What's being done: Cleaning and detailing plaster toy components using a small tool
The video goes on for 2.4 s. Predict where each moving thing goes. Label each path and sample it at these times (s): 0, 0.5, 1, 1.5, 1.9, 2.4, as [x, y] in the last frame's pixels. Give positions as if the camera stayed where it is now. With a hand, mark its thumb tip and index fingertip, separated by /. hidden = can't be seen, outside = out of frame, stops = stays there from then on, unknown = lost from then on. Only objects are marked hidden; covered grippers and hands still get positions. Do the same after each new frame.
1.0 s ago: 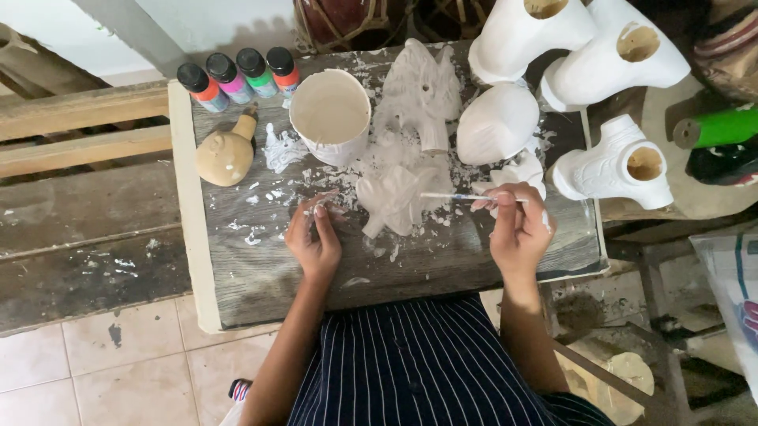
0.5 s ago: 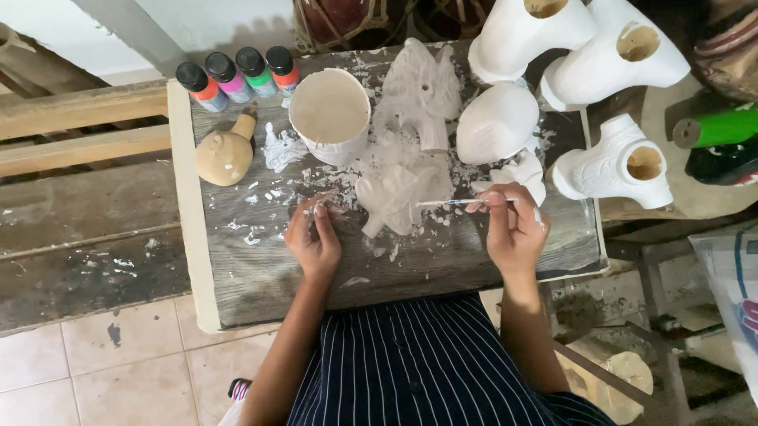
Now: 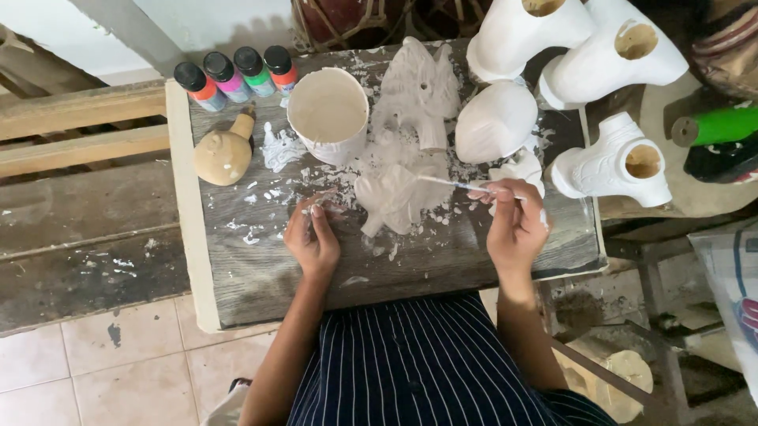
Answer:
thin white paintbrush: [462, 186] [469, 195] [487, 184] [482, 179] [478, 178] [474, 181]
left hand: [316, 206]/[329, 197] [305, 213]/[329, 198] [296, 218]/[331, 198] [294, 218]/[326, 196] [298, 213]/[323, 189] [330, 206]/[331, 195]
right hand: [504, 188]/[490, 193] [511, 190]/[497, 199] [524, 189]/[512, 198] [518, 184]/[504, 190] [521, 182]/[507, 188] [511, 184]/[495, 192]

